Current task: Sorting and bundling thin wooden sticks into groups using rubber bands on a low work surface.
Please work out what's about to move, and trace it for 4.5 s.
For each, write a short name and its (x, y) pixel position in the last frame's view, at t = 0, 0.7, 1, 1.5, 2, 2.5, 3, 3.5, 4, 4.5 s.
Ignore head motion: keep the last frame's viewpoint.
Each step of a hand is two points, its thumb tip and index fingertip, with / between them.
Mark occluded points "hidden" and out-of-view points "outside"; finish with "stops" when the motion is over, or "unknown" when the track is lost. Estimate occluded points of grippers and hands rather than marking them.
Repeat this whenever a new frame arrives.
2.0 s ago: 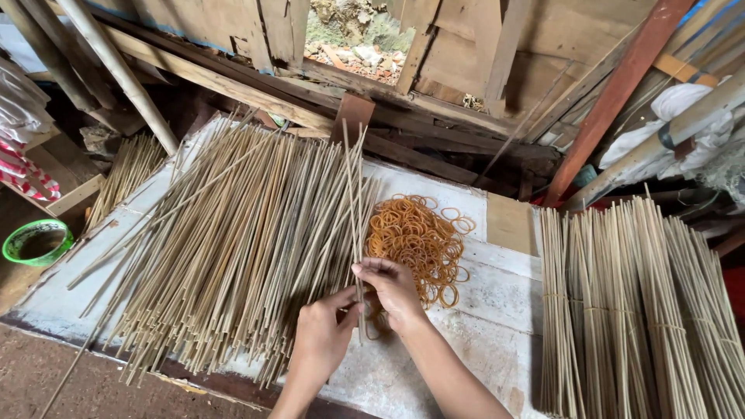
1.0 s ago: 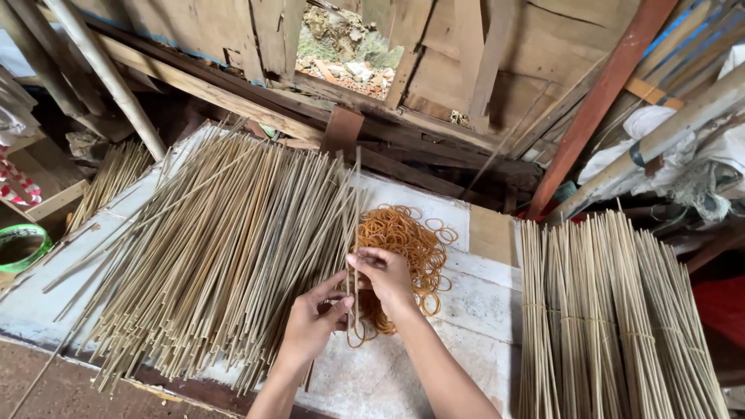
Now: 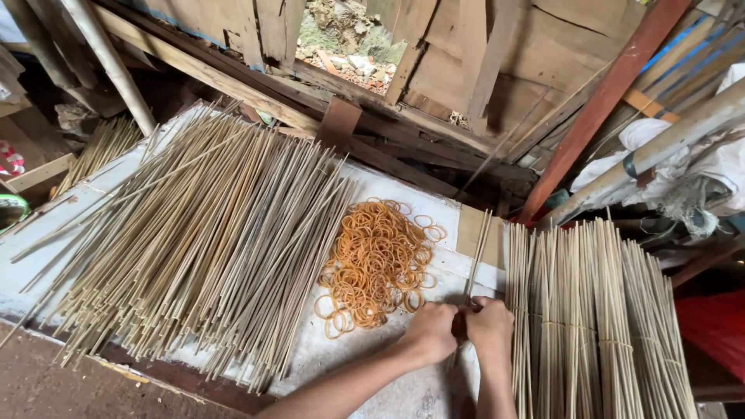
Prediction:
small bunch of thin wooden sticks: hidden hidden hidden (334, 227) (465, 286) stops
left hand: (444, 330)/(458, 330) (273, 282)/(265, 274) (258, 288)/(262, 287) (325, 275)/(326, 260) (457, 324)/(456, 306) (464, 321)/(472, 309) (384, 266)/(385, 261) (269, 269)/(266, 266) (260, 276)/(261, 273) (278, 271)/(271, 274)
right hand: (466, 307)/(465, 306) (318, 289)/(316, 284) (285, 268)/(292, 274) (336, 259)/(337, 255) (462, 315)/(460, 304) (474, 307)/(472, 301) (404, 286)/(404, 279) (286, 257)/(284, 258) (273, 255)/(281, 250) (287, 254)/(289, 250)

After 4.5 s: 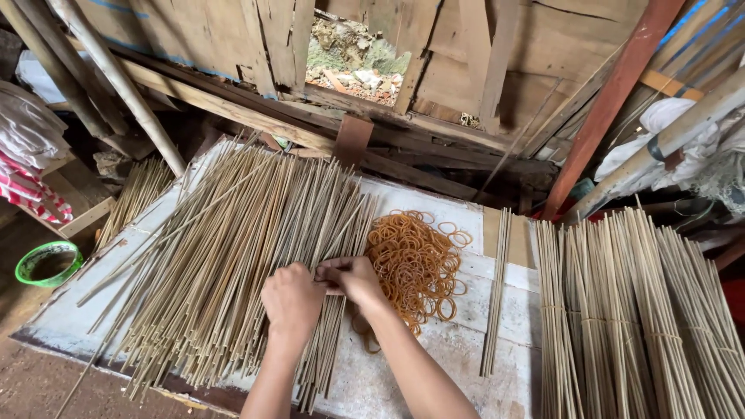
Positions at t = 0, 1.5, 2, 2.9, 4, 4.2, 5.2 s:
small bunch of thin wooden sticks: hidden hidden hidden (330, 255) (492, 292) hidden hidden
left hand: (314, 289)/(308, 292) (464, 310)/(463, 314) (300, 299)/(293, 296) (327, 299)/(328, 292) (479, 310)/(485, 309) (444, 295)/(449, 293) (295, 286)/(289, 290)
right hand: (321, 272)/(322, 268) (470, 300)/(469, 286) (319, 289)/(316, 289) (329, 282)/(326, 282) (486, 294)/(486, 288) (455, 300)/(449, 289) (299, 278)/(296, 284)

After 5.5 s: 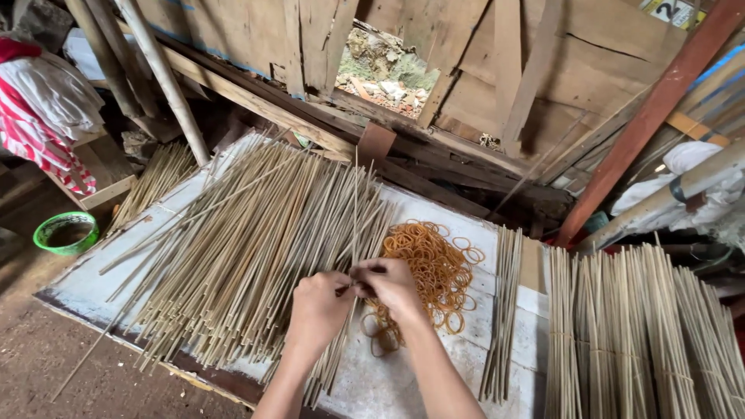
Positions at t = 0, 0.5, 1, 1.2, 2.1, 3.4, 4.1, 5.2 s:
small bunch of thin wooden sticks: (356, 250) (505, 297) (511, 311) hidden hidden hidden hidden hidden
small bunch of thin wooden sticks: hidden hidden hidden hidden hidden (507, 301) (488, 294) (488, 294)
left hand: (354, 290)/(355, 286) (505, 337)/(501, 333) (501, 341)/(501, 346) (468, 310)/(468, 310) (294, 294)/(299, 295) (501, 340)/(502, 326) (468, 319)/(472, 309) (306, 285)/(304, 266)
right hand: (357, 276)/(352, 275) (500, 318)/(500, 312) (505, 326)/(507, 322) (476, 316)/(472, 308) (309, 283)/(316, 277) (507, 331)/(507, 317) (470, 319)/(467, 306) (318, 274)/(326, 264)

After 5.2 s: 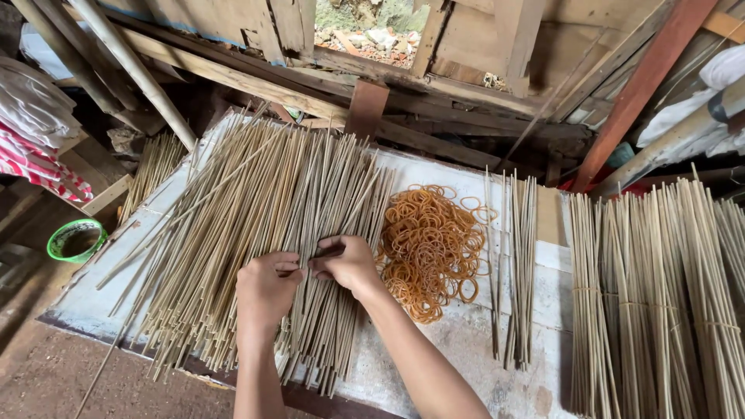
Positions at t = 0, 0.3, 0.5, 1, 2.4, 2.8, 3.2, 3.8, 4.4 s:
thin wooden stick: (305, 242) (312, 222) (347, 202) (515, 262) hidden hidden hidden hidden hidden
thin wooden stick: (314, 242) (342, 218) (404, 203) (529, 262) hidden hidden hidden hidden hidden
small bunch of thin wooden sticks: hidden hidden hidden hidden hidden (314, 234) (473, 223) (523, 272) hidden
left hand: (299, 275)/(294, 255) (303, 270)/(299, 249) (342, 263)/(337, 240) (508, 303)/(505, 289) (316, 272)/(303, 272) (316, 275)/(311, 258) (462, 282)/(463, 263) (515, 303)/(516, 283) (404, 251)/(405, 247)
right hand: (310, 262)/(318, 249) (342, 262)/(341, 250) (402, 267)/(399, 249) (521, 306)/(520, 288) (314, 270)/(322, 264) (324, 259)/(317, 262) (464, 266)/(464, 256) (524, 283)/(528, 278) (432, 281)/(425, 268)

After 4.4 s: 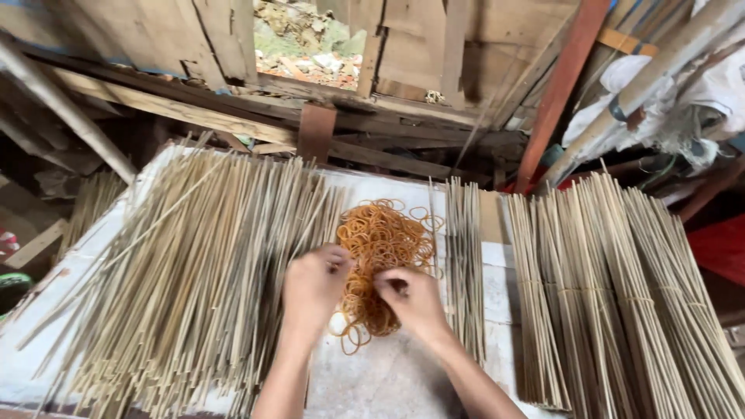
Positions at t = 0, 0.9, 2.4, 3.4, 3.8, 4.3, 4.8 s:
small bunch of thin wooden sticks: hidden hidden hidden hidden hidden (273, 260) (428, 252)
left hand: (350, 264)/(351, 259) (253, 275)/(253, 279) (465, 287)/(469, 268) (248, 287)/(238, 294) (249, 286)/(250, 304) (268, 290)/(266, 273) (425, 290)/(424, 273)
right hand: (380, 289)/(373, 277) (288, 285)/(292, 279) (476, 270)/(474, 258) (268, 286)/(265, 283) (266, 286)/(275, 276) (282, 279)/(278, 278) (426, 281)/(425, 265)

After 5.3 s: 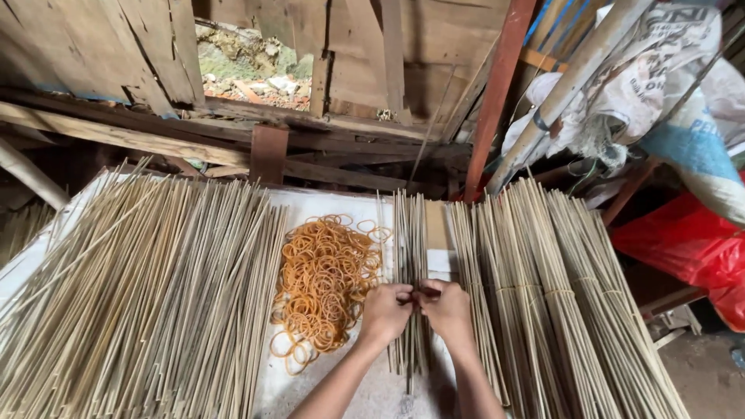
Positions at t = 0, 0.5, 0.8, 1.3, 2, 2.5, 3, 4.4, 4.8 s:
small bunch of thin wooden sticks: hidden hidden hidden hidden hidden (217, 300) (271, 248) hidden hidden
left hand: (411, 305)/(415, 289) (356, 298)/(358, 288) (208, 305)/(209, 318) (199, 323)/(200, 319) (194, 329)/(195, 318) (207, 320)/(197, 315) (273, 299)/(276, 283) (348, 293)/(356, 288) (220, 334)/(218, 325)
right hand: (420, 296)/(421, 282) (384, 290)/(387, 279) (289, 314)/(282, 303) (208, 297)/(213, 309) (204, 304)/(209, 305) (202, 295)/(216, 303) (273, 274)/(271, 267) (370, 301)/(363, 285) (238, 313)/(232, 307)

